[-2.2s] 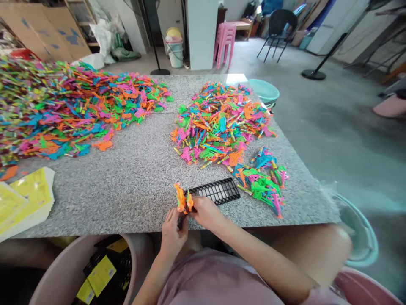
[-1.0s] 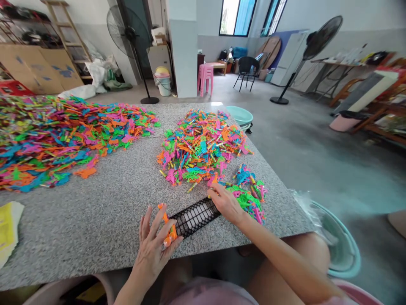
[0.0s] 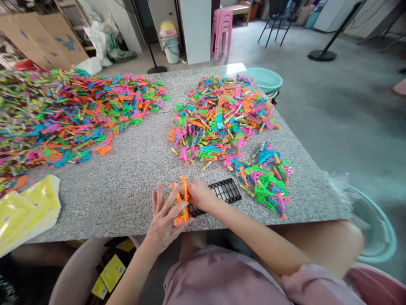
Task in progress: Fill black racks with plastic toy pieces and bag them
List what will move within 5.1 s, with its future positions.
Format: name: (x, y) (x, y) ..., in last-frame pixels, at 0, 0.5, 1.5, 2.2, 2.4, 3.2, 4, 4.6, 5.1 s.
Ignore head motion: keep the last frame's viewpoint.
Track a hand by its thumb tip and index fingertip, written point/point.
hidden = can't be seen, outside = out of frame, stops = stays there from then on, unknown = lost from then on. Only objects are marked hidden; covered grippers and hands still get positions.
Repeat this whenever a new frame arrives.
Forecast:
black plastic rack: (214, 196) (214, 195) (208, 199) (202, 202) (221, 195) stops
orange plastic toy gun: (185, 193) (180, 201) stops
green plastic toy gun: hidden hidden (266, 176) (209, 189) (204, 203) (231, 209) (231, 206) (234, 206) (239, 209)
left hand: (188, 215)/(187, 204) (185, 214)/(188, 206) (184, 213)/(188, 200) (186, 216)/(186, 202) (192, 210)/(187, 199) (224, 206)/(220, 205) (231, 211)/(233, 204) (225, 203)/(215, 199) (238, 211)/(227, 203)
right hand: (184, 194)/(183, 190) (186, 201)/(181, 193) (256, 159)/(257, 161) (211, 206)/(213, 207) (210, 226)/(214, 227) (245, 216)/(236, 227) (238, 207)/(237, 222) (245, 204)/(232, 205) (245, 206)/(234, 203)

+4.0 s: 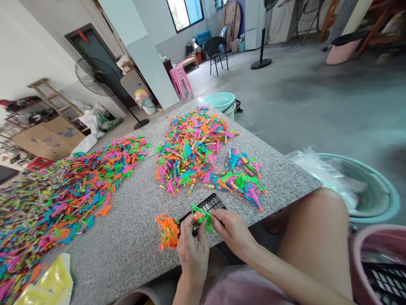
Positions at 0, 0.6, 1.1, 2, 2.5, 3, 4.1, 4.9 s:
black plastic rack: (200, 210) (200, 210) (200, 210) (200, 210) (200, 210) (200, 210) (200, 210) (193, 216)
green plastic toy gun: (204, 218) (206, 217) (208, 218) (210, 218) (212, 217) (214, 218) (194, 212) (178, 229)
left hand: (205, 222)/(202, 215) (192, 217)/(191, 216) (201, 220)/(200, 216) (206, 216)/(204, 215) (207, 215)/(206, 215) (210, 215)/(208, 216) (173, 231)/(162, 211) (178, 237)/(180, 232)
right hand: (210, 217)/(215, 231) (215, 212)/(210, 217) (213, 213)/(206, 214) (213, 218)/(202, 214) (214, 217)/(202, 212) (216, 219)/(202, 214) (199, 223)/(200, 222) (185, 241)/(183, 239)

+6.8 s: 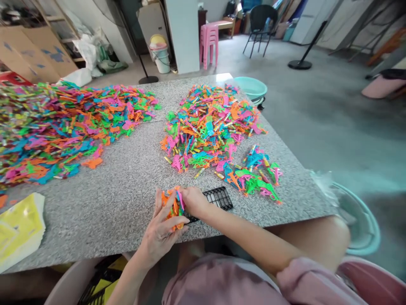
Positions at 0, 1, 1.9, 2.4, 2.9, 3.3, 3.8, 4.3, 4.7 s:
black plastic rack: (208, 202) (203, 210) (205, 205) (202, 203) (202, 204) (202, 209) stops
green plastic toy gun: (176, 206) hidden hidden hidden (181, 218) (178, 219) (177, 217) hidden hidden
blue and orange toy gun: (230, 174) hidden (199, 211) (192, 210) (187, 216) (187, 221) (186, 220) (184, 220) (182, 219)
green and pink toy gun: hidden hidden hidden hidden hidden hidden (252, 176) (247, 187) (192, 199)
left hand: (181, 222)/(188, 223) (180, 221)/(184, 220) (182, 226)/(189, 223) (180, 228)/(187, 221) (182, 232)/(184, 214) (183, 227)/(187, 212) (185, 227)/(188, 212) (185, 230)/(188, 215) (185, 229)/(190, 217)

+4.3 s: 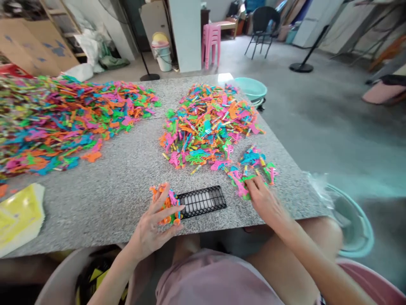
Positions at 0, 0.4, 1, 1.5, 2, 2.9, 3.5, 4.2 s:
green and pink toy gun: (241, 184) (188, 194) (175, 194) (175, 199) (173, 201) hidden hidden hidden
blue and pink toy gun: hidden (233, 174) (233, 174) (228, 174) (231, 185) (191, 203) (179, 204) (184, 206)
right hand: (249, 191)/(240, 190) (182, 197)/(181, 197) (175, 195)/(172, 196) (231, 182)/(223, 178) (229, 176)/(227, 180) (185, 213)/(186, 212) (183, 216)/(182, 211) (271, 192)/(261, 189)

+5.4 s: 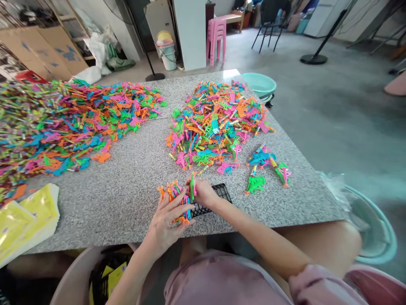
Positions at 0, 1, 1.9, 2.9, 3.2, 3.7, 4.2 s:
black plastic rack: (201, 206) (204, 202) (204, 199) (204, 193) (204, 200) (211, 202) (207, 202)
green plastic toy gun: (193, 188) (191, 198) (186, 201) hidden hidden hidden hidden
green plastic toy gun: (255, 183) (245, 181) (198, 199) (190, 202) (191, 203) (199, 206) (198, 204)
green and pink toy gun: (282, 173) (282, 173) (282, 173) (282, 173) (282, 173) (269, 181) (212, 188)
left hand: (191, 218)/(194, 208) (191, 218)/(191, 208) (191, 216)/(192, 200) (187, 210)/(192, 192) (191, 213)/(194, 199) (198, 213)/(200, 202) (199, 213)/(200, 201)
right hand: (188, 193)/(184, 188) (250, 184)/(249, 184) (197, 214)/(193, 197) (196, 212)/(187, 190) (253, 186)/(255, 172) (276, 172)/(267, 173) (211, 195)/(209, 193)

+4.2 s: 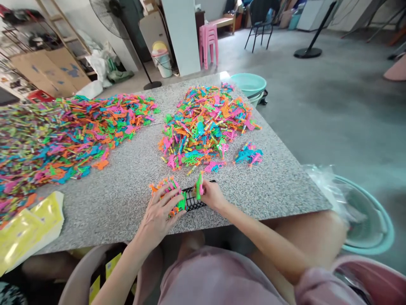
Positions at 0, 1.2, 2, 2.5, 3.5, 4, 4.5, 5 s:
black plastic rack: (191, 199) (192, 194) (184, 198) (183, 194) (180, 197) (186, 197) stops
orange plastic toy pieces: (155, 192) (151, 194) (142, 200) (143, 199) (145, 215) (148, 209) (148, 207) (144, 195)
green and pink toy gun: (199, 186) (180, 193) (173, 198) (173, 196) (173, 198) (174, 196) (174, 193) hidden
pink and blue toy gun: (213, 167) (215, 165) (226, 177) (189, 195) (176, 198) stops
left hand: (183, 209)/(184, 199) (183, 209)/(184, 202) (177, 216)/(179, 201) (175, 213)/(177, 205) (164, 218)/(151, 196) (144, 209)/(156, 196) (135, 211)/(131, 196) (178, 213)/(182, 197)
right hand: (199, 193)/(196, 191) (213, 174)/(209, 172) (220, 187)/(224, 182) (187, 207)/(187, 198) (187, 210)/(179, 200) (174, 189)/(166, 184) (197, 178)/(199, 165) (225, 162)/(218, 159)

